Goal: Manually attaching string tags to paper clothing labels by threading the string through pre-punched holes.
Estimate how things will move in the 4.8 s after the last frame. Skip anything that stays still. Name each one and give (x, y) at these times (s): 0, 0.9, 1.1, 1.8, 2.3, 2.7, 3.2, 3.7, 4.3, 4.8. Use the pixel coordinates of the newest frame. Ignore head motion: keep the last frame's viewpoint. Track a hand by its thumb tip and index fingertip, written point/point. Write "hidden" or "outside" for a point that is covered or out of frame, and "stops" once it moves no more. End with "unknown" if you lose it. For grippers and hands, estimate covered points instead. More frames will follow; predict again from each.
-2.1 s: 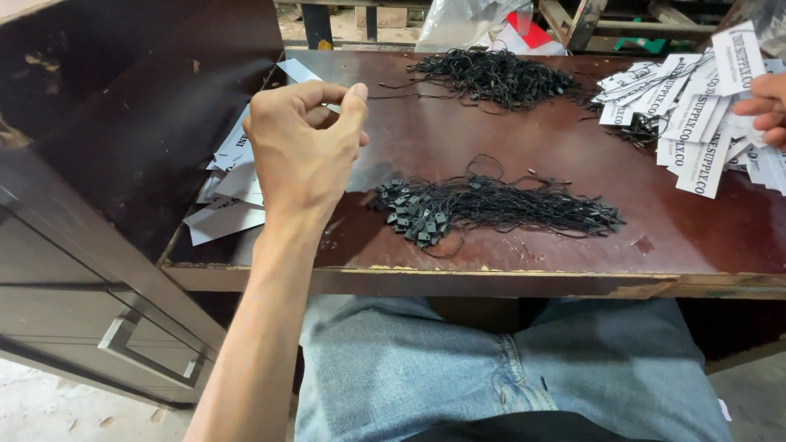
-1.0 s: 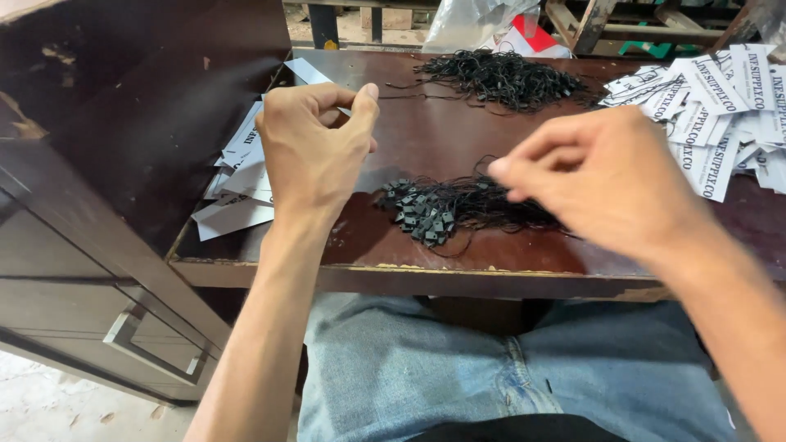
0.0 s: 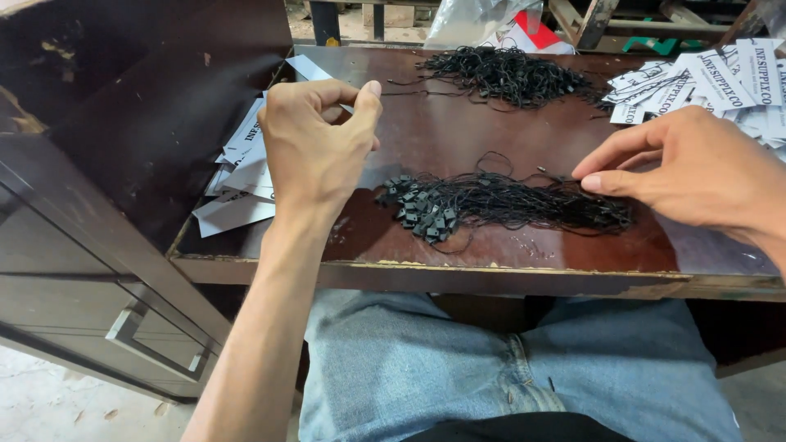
black tag string: (553, 188) (553, 144) (545, 139) (531, 121) (536, 121) (534, 155) (481, 170) (407, 149) (454, 128) (453, 154)
white printed paper label: hidden hidden hidden hidden hidden hidden hidden hidden (300, 134) (423, 148)
left hand: (373, 85)/(381, 129) (373, 87)/(382, 127) (374, 86)/(383, 126) (421, 94)/(429, 111) (552, 147)/(549, 141) (523, 159)/(540, 151) (473, 174)/(502, 161) (330, 120)/(299, 108) (297, 151)/(290, 121) (449, 140)/(441, 107)
right hand: (586, 183)/(577, 180) (586, 118)/(590, 114) (588, 94)/(577, 86) (607, 33)/(579, 37) (559, 91)/(537, 82) (535, 122)/(516, 122) (464, 148)/(453, 155) (386, 117)/(381, 117) (439, 87)/(434, 75) (455, 114)/(451, 105)

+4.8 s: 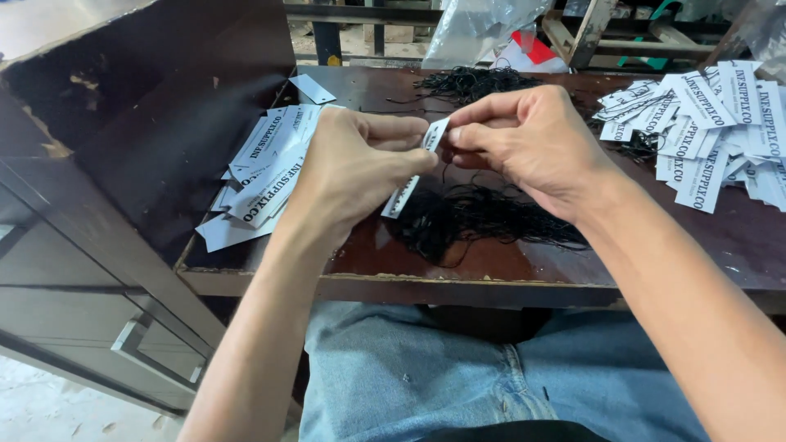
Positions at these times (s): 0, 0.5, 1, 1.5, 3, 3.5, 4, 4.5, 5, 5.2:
black tag string: (445, 174) (445, 175) (446, 175) (446, 174) (394, 100) (398, 94) (399, 99) (393, 104) (575, 69) hidden
white printed paper label: (415, 169) (422, 174) (422, 179) (423, 183) (433, 130) (475, 120) (495, 124) (506, 126) (584, 88) (662, 70)
left hand: (439, 163)/(432, 131) (446, 167)/(444, 139) (448, 136)/(452, 140) (444, 134)/(446, 147) (373, 101)/(381, 107) (337, 105)/(342, 114) (318, 108)/(324, 118) (295, 101)/(300, 119) (349, 119)/(351, 131) (346, 122)/(352, 134)
right hand: (445, 137)/(442, 129) (447, 142)/(448, 129) (443, 144)/(440, 134) (443, 143)/(441, 135) (451, 164)/(444, 164) (494, 152)/(492, 155) (510, 152)/(509, 157) (522, 155)/(520, 157) (596, 120)/(600, 116) (659, 95)/(667, 99)

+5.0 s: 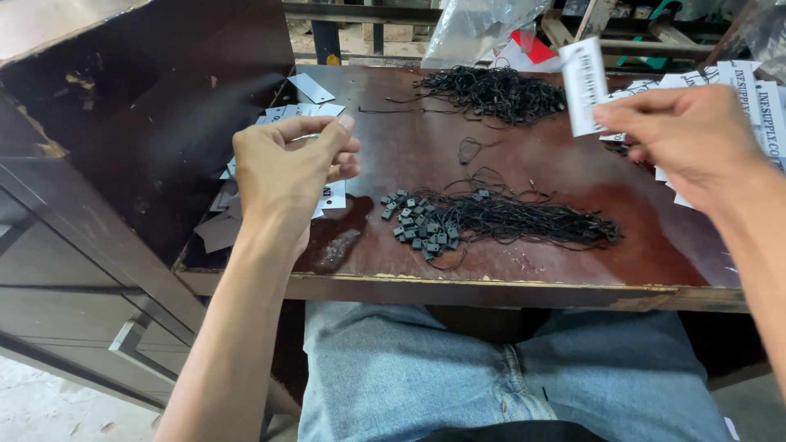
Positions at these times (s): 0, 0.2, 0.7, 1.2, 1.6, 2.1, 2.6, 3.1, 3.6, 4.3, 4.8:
white printed paper label: (586, 87) (664, 69) (722, 88) (719, 93) hidden hidden hidden hidden hidden hidden hidden
white printed paper label: hidden hidden hidden hidden hidden hidden hidden (289, 170) (294, 169) (299, 126) (384, 150)
left hand: (350, 117)/(352, 129) (347, 120)/(353, 132) (350, 122)/(355, 135) (351, 125)/(359, 138) (361, 130)/(372, 147) (362, 128)/(374, 145) (354, 136)/(369, 140) (299, 186)/(281, 161) (295, 178)/(283, 157) (284, 136)/(290, 144) (375, 164)/(395, 153)
right hand: (598, 119)/(602, 115) (661, 94)/(668, 98) (719, 99)/(733, 110) (647, 134)/(667, 141) (565, 181)/(559, 180) (558, 189)/(554, 194) (555, 172)/(549, 182) (560, 170)/(543, 178) (562, 173)/(535, 179) (562, 174)/(539, 177) (537, 190)/(520, 179)

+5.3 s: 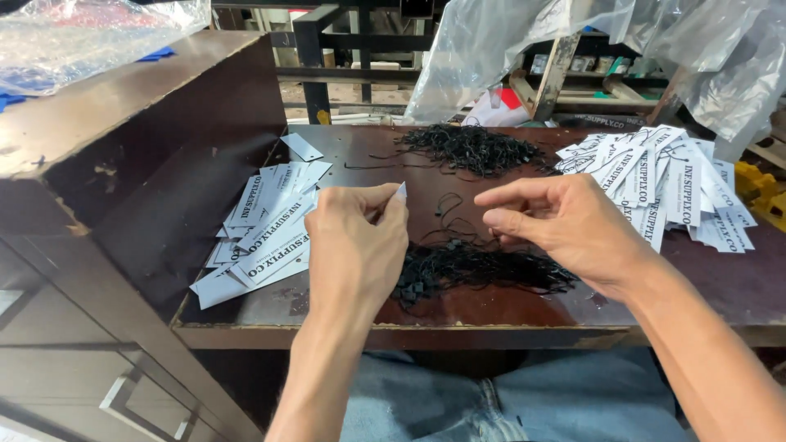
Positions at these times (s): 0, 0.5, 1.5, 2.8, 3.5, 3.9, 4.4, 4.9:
black tag string: (485, 236) (491, 232) (496, 238) (485, 216) (480, 196) (465, 193) (458, 191) (452, 191)
white printed paper label: (398, 196) (455, 208) (478, 221) (467, 271) (463, 239) (435, 227) (414, 217) (401, 208)
left hand: (391, 197)/(389, 225) (464, 210)/(455, 197) (505, 223)/(486, 207) (494, 219)/(492, 210) (454, 198)/(455, 195) (417, 190)/(416, 189) (394, 182)/(388, 182) (377, 180)/(370, 180)
right hand: (485, 223)/(474, 206) (491, 212)/(486, 206) (494, 222)/(482, 224) (484, 206)/(477, 224) (503, 186)/(495, 188) (513, 189)/(505, 191) (525, 186)/(518, 189) (531, 192)/(523, 195)

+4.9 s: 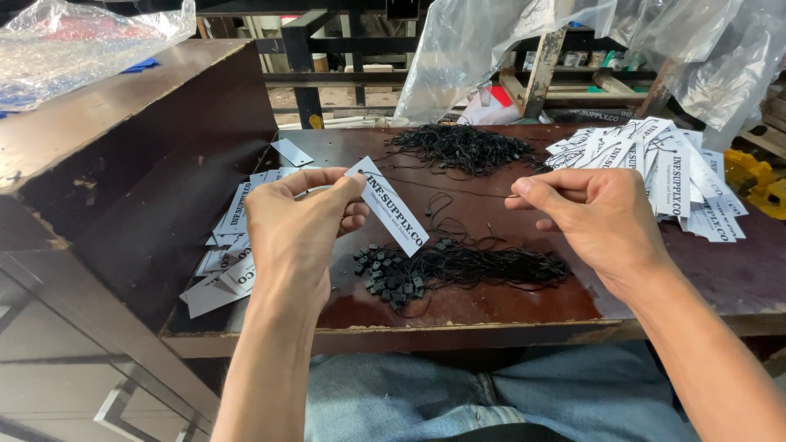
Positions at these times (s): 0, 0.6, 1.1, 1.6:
black tag string: (440, 188) (368, 190) (398, 183) hidden
white printed paper label: (388, 206) (392, 182) (435, 176) (647, 126)
left hand: (363, 179)/(356, 179) (358, 170)/(351, 178) (386, 169)/(383, 173) (379, 188)/(382, 190)
right hand: (519, 186)/(511, 189) (494, 205)/(488, 206) (472, 210)/(467, 214) (652, 148)/(657, 152)

